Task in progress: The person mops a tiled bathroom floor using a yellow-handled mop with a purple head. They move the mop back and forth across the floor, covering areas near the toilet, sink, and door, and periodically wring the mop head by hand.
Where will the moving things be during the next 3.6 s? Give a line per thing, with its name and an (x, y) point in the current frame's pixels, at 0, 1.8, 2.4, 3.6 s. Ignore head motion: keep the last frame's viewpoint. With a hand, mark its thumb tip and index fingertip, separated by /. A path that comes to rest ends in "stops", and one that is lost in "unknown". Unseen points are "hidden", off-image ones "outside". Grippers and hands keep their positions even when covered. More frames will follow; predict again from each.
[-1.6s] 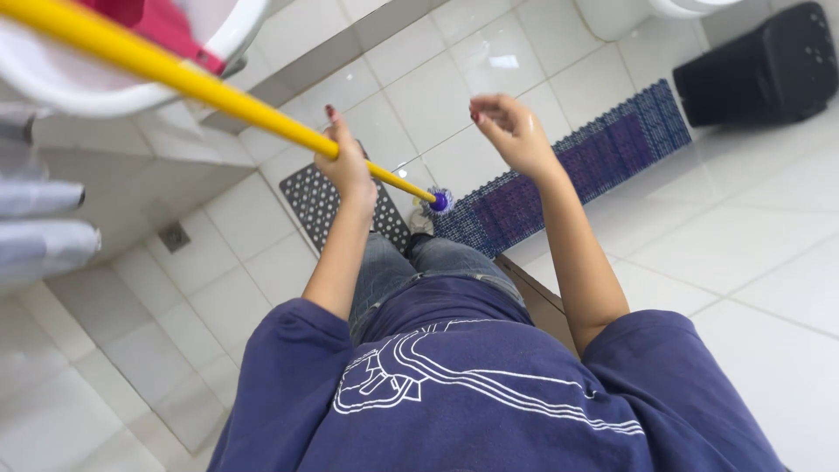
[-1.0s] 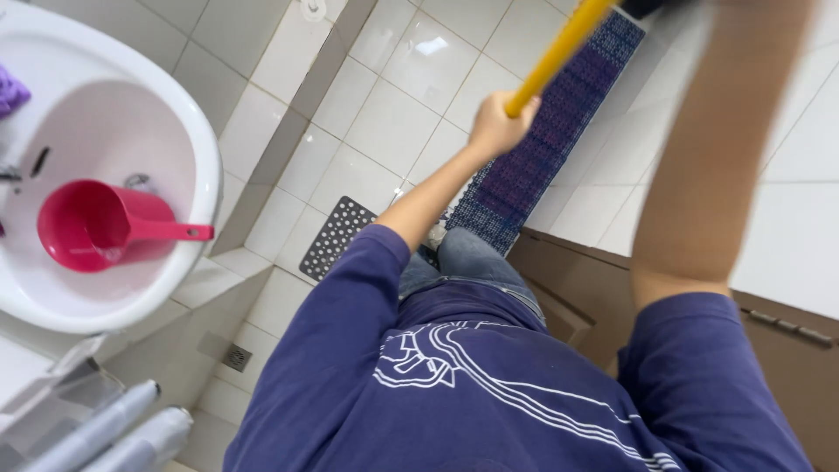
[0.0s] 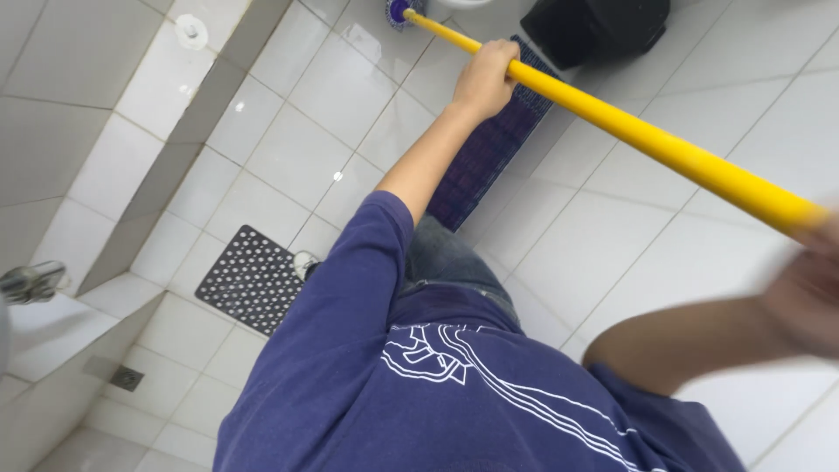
yellow-handled mop with purple head: (531, 77) (469, 54) (364, 176) (375, 141)
left hand: (519, 75)/(512, 70) (553, 62)/(530, 75) (394, 173)/(396, 170) (426, 163)/(417, 170)

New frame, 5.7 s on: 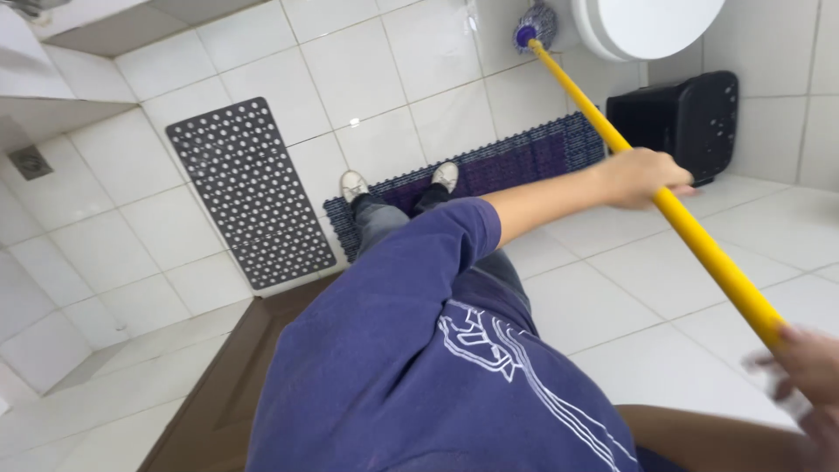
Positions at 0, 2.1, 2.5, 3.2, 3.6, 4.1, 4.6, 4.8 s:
yellow-handled mop with purple head: (624, 151) (605, 160) (510, 184) (315, 257) (512, 231) (589, 149) (404, 207) (300, 235)
left hand: (683, 199)/(666, 198) (682, 184)/(651, 190) (567, 184)/(550, 195) (400, 247)/(388, 256) (594, 277)/(595, 268) (646, 166)/(618, 170) (441, 201)/(432, 207) (347, 218)/(340, 228)
right hand: (781, 353)/(764, 325) (820, 361)/(826, 359) unknown

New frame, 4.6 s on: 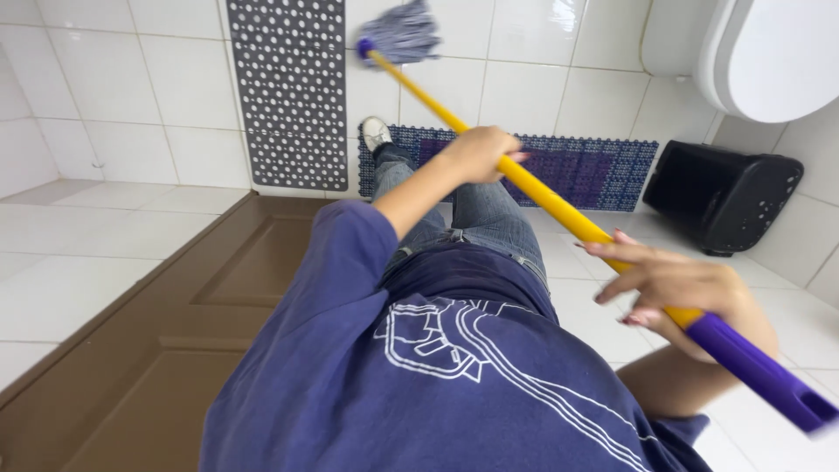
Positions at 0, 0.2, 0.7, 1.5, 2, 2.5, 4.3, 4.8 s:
yellow-handled mop with purple head: (496, 155) (379, 138) (365, 148) (590, 140) (321, 96) (215, 74) outside outside
left hand: (515, 166)/(502, 168) (416, 142)/(401, 150) (447, 181)/(432, 181) (630, 176)/(619, 176) (372, 99)/(367, 108) (298, 79)/(294, 89) unknown
right hand: (628, 313)/(633, 318) (530, 261)/(542, 265) unknown

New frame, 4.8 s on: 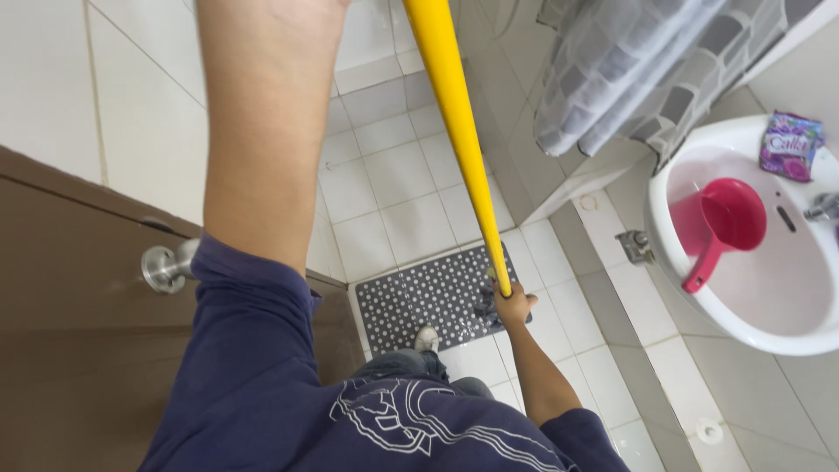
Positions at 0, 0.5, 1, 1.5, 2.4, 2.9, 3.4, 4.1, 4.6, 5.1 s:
yellow-handled mop with purple head: (459, 118) (478, 94) (439, 67) (412, 66) (353, 77) (352, 92) (364, 58) (379, 61) (387, 83) (401, 77)
right hand: (493, 284)/(504, 284) (494, 229)/(503, 241) (466, 151)/(481, 169) (391, 77)/(407, 93) (360, 14)/outside (360, 91)/(319, 84) (362, 60)/(354, 64) (359, 52)/(364, 51) (362, 90)/(396, 64) (426, 65)/(391, 91)

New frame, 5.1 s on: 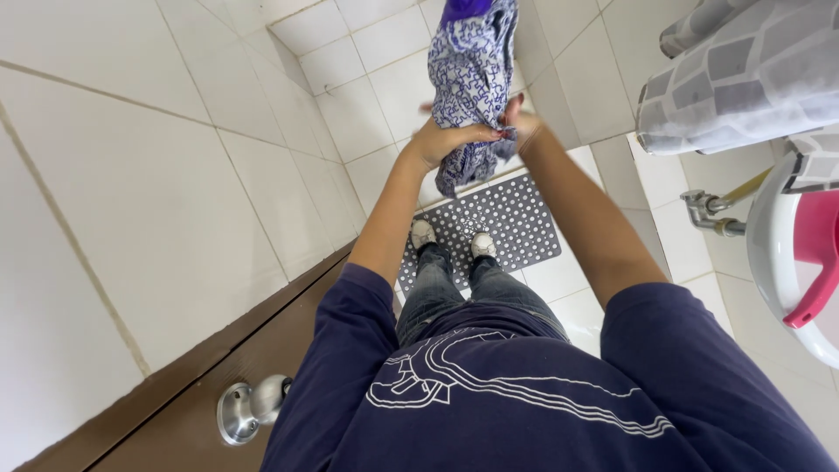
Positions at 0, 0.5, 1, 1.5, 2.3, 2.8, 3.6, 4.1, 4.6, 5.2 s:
yellow-handled mop with purple head: (471, 68) (457, 69) (427, 65) (446, 85) (486, 81) (470, 60) (461, 74) (491, 72) (462, 53) (436, 49)
left hand: (491, 135)/(497, 123) (491, 105)/(492, 104) (472, 76)/(466, 84) (470, 106)/(475, 104) (475, 148)/(508, 139) (501, 128)/(483, 115) (486, 117)/(488, 108) (511, 134)/(511, 127) (508, 101)/(494, 104) (490, 157)/(473, 137)
right hand: (515, 63)/(450, 78) (448, 170)/(445, 161) (432, 130)/(448, 121) (497, 103)/(461, 77) (518, 59)/(469, 30) (429, 90)/(447, 52) (493, 88)/(449, 82) (453, 177)/(455, 175) (448, 147)/(463, 136) (461, 43)/outside

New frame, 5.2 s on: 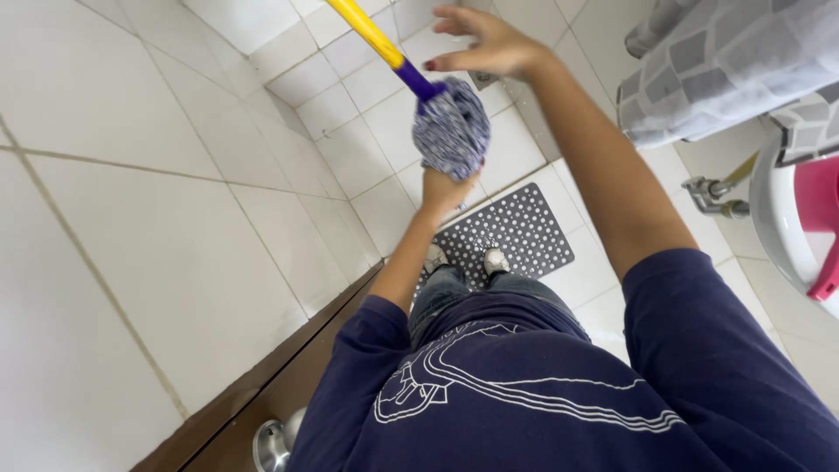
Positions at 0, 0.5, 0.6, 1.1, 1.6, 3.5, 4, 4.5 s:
yellow-handled mop with purple head: (417, 81) (413, 76) (424, 95) (400, 143) (447, 218) outside outside outside
left hand: (481, 171)/(463, 155) (458, 213)/(422, 175) (417, 154)/(389, 126) (361, 91)/(326, 100) (435, 173)/(432, 190) outside outside outside
right hand: (437, 73)/(440, 7) (408, 97)/(432, 111) (430, 130)/(453, 143) (521, 262)/(527, 261) (576, 376)/(579, 376) unknown

